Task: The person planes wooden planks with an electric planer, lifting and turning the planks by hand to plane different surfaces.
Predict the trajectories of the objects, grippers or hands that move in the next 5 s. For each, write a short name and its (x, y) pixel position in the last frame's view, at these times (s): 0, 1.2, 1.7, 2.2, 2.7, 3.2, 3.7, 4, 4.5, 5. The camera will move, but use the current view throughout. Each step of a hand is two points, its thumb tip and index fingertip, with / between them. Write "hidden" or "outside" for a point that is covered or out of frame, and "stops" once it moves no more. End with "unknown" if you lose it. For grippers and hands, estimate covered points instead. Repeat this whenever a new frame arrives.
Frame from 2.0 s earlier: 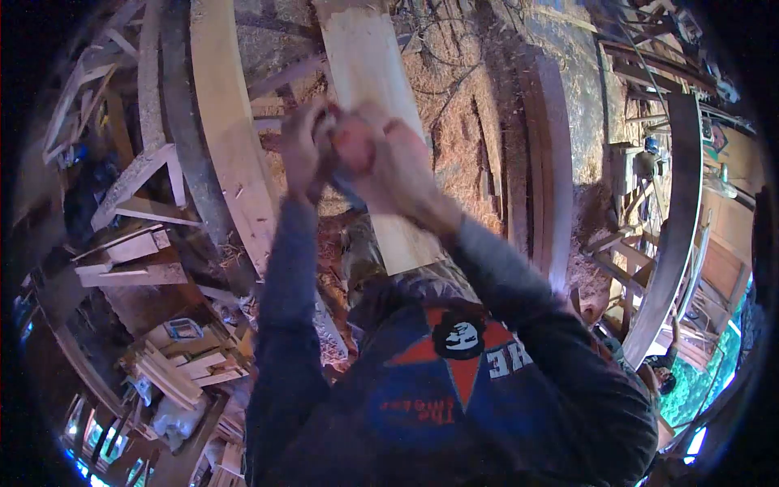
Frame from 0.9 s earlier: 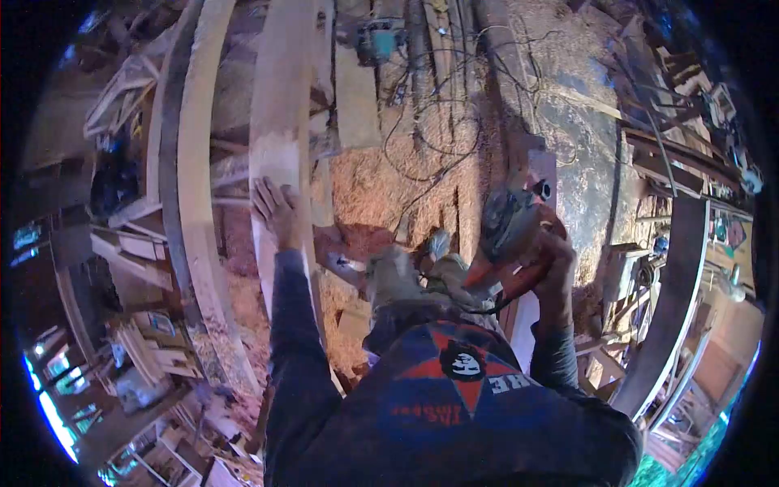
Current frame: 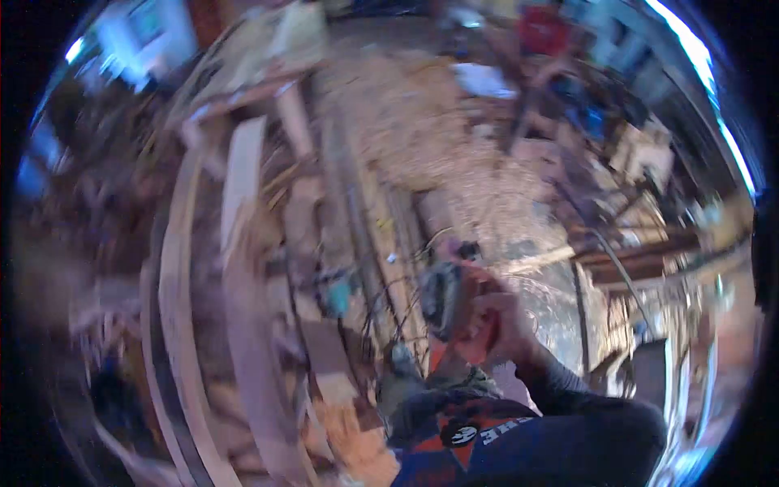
orange electric planer: (460, 307) (408, 90) (297, 85) (247, 109) (250, 96) (253, 97) (252, 98) (252, 98) (251, 98) (242, 106)
right hand: (485, 299)/(476, 279) (414, 80)/(412, 77) (297, 78)/(293, 80) (242, 108)/(238, 115) (246, 94)/(240, 103) (255, 103)/(250, 113) (298, 113)/(296, 125) (276, 108)/(272, 120) (250, 98)/(245, 108) (244, 102)/(242, 109)

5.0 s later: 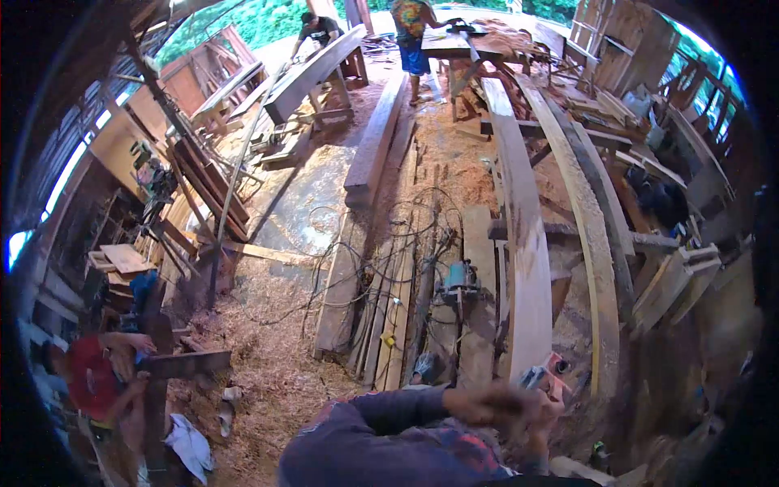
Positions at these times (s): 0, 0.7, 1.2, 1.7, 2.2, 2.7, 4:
orange electric planer: (543, 387) (534, 408) (533, 409) (552, 418) (556, 405) (539, 387) (519, 322)
long pale plank with a dark streak: (526, 219) (526, 219) (526, 219) (528, 249) (531, 235) (526, 218) (527, 233)
left hand: (514, 431)/(517, 428) (487, 389)/(480, 385) (499, 406)/(495, 413) (505, 387)/(503, 393) (518, 383)/(507, 390) (497, 359)/(494, 370) (478, 422)/(493, 395)
right hand: (540, 393)/(542, 383) (533, 421)/(536, 418) (534, 421)/(536, 413) (546, 433)/(549, 430) (549, 422)/(553, 421) (539, 395)/(547, 389) (519, 330)/(522, 331)

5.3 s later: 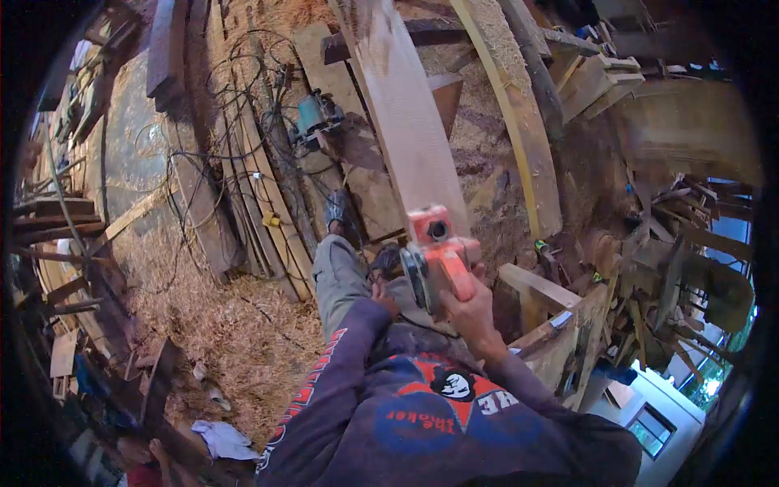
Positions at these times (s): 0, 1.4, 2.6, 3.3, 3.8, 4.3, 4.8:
orange electric planer: (441, 262) (441, 222) (429, 226) (403, 138) (464, 234) (397, 60) (472, 280)
black power cord: hidden (368, 306) (370, 311) (372, 269) (396, 298) (384, 207) (412, 305)
left hand: (403, 310)/(399, 295) (335, 286)/(342, 278) (338, 294)/(341, 282) (331, 300)/(326, 295) (366, 293)/(366, 286) (350, 268)/(341, 263) (381, 305)/(380, 300)
right hand: (444, 294)/(449, 282) (444, 247)/(448, 235) (432, 248)/(438, 234) (404, 122)/(394, 113) (471, 253)/(473, 242) (399, 43)/(393, 40) (424, 205)/(413, 198)

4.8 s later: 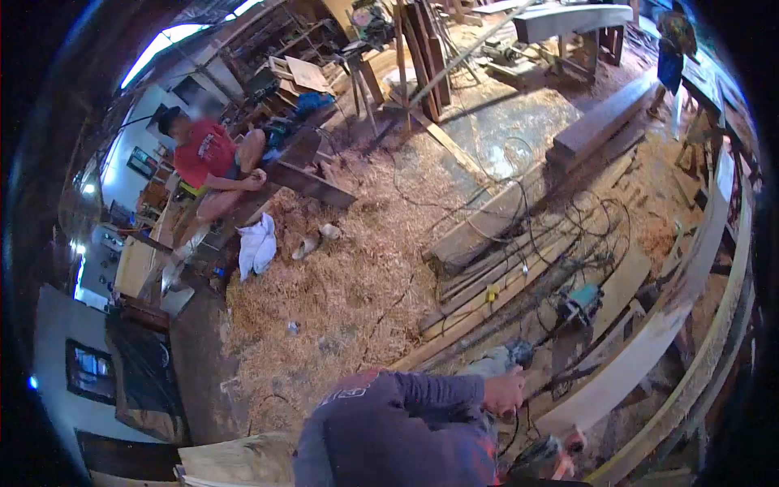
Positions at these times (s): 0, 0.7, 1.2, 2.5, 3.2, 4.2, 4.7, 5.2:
orange electric planer: (548, 458) (658, 354) (559, 467) (555, 458) (662, 345) (636, 353) (653, 331) (585, 410)
black power cord: (516, 426) (568, 393) (505, 438) (507, 430) (593, 381) (546, 370) (568, 370) (511, 397)
left hand: (512, 404)/(515, 403) (530, 385)/(536, 383) (504, 415)/(505, 412) (502, 405)/(503, 401) (556, 369)/(558, 364) (537, 352)/(538, 348) (554, 335)/(555, 330) (515, 369)/(520, 366)
right hand: (596, 403)/(595, 396) (677, 347)/(676, 340) (547, 474)/(556, 471) (542, 468)/(549, 465) (677, 341)/(676, 331) (640, 354)/(644, 347) (665, 326)/(665, 321) (572, 418)/(574, 419)

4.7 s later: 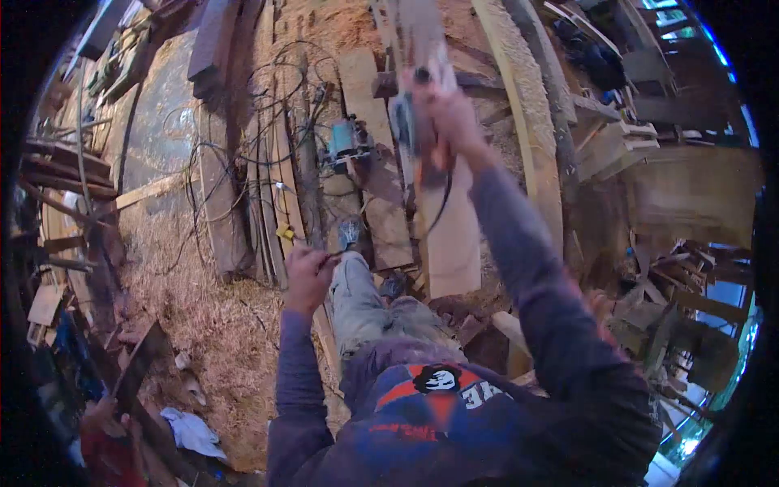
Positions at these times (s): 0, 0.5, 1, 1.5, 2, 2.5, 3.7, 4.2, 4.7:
orange electric planer: (422, 118) (451, 264) (408, 55) (463, 282) (453, 130) (468, 209) (484, 202) (487, 213) (455, 97)
black power cord: (389, 259) (387, 323) (376, 168) (385, 324) (380, 250) (377, 302) hidden (410, 282) (406, 213)
left hand: (336, 260)/(332, 255) (356, 308)/(356, 300) (334, 235)/(327, 228) (355, 308)/(354, 302) (333, 260)/(331, 252) (339, 295)/(338, 290) (358, 275)/(358, 272) (381, 275)/(378, 269) (358, 245)/(355, 237)
right hand: (431, 99)/(425, 95) (449, 288)/(453, 278) (413, 47)/(411, 45) (459, 305)/(465, 290) (452, 110)/(453, 111) (470, 203)/(473, 190) (484, 193)/(478, 184) (493, 220)/(491, 217) (462, 78)/(456, 77)

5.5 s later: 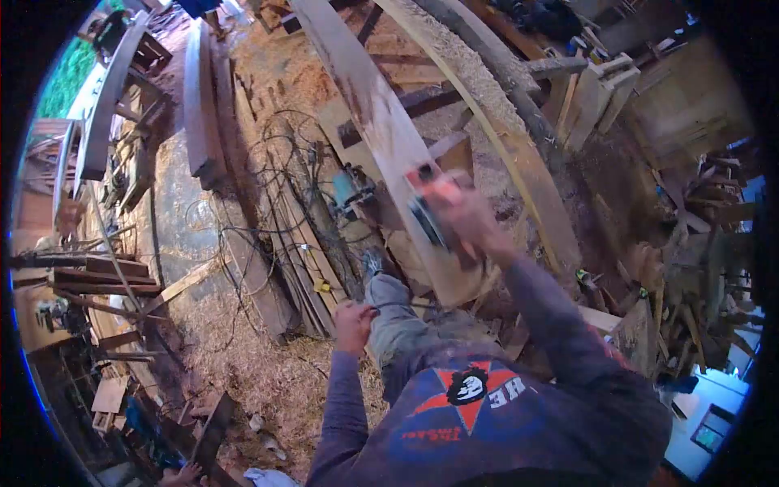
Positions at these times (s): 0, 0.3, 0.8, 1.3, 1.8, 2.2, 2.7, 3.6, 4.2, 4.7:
orange electric planer: (438, 207) (394, 131) (485, 307) (370, 146) (437, 275) (394, 228) (351, 113) (566, 299) (552, 280) (561, 283)
long pale plank with a dark streak: (380, 119) (380, 119) (380, 119) (380, 119) (380, 119) (380, 119) (380, 119) (382, 102) (378, 104) (387, 112)
black power cord: (408, 307) (394, 241) (436, 336) (381, 260) (401, 346) (378, 308) (372, 260) hidden hidden hidden
left hand: (372, 311)/(370, 306) (359, 300)/(355, 295) (408, 337)/(406, 333) (353, 304)/(351, 302) (367, 349)/(369, 345) (347, 313)/(345, 308) (344, 292)/(341, 290) (454, 272)/(445, 265) (454, 275)/(443, 271) (455, 280)/(447, 275)
right hand: (438, 195)/(429, 190) (385, 112)/(383, 112) (488, 324)/(491, 307) (373, 132)/(365, 128) (440, 280)/(438, 264) (397, 225)/(388, 204) (356, 110)/(344, 98) (568, 302)/(568, 290) (559, 281)/(555, 268) (562, 278)/(559, 268)

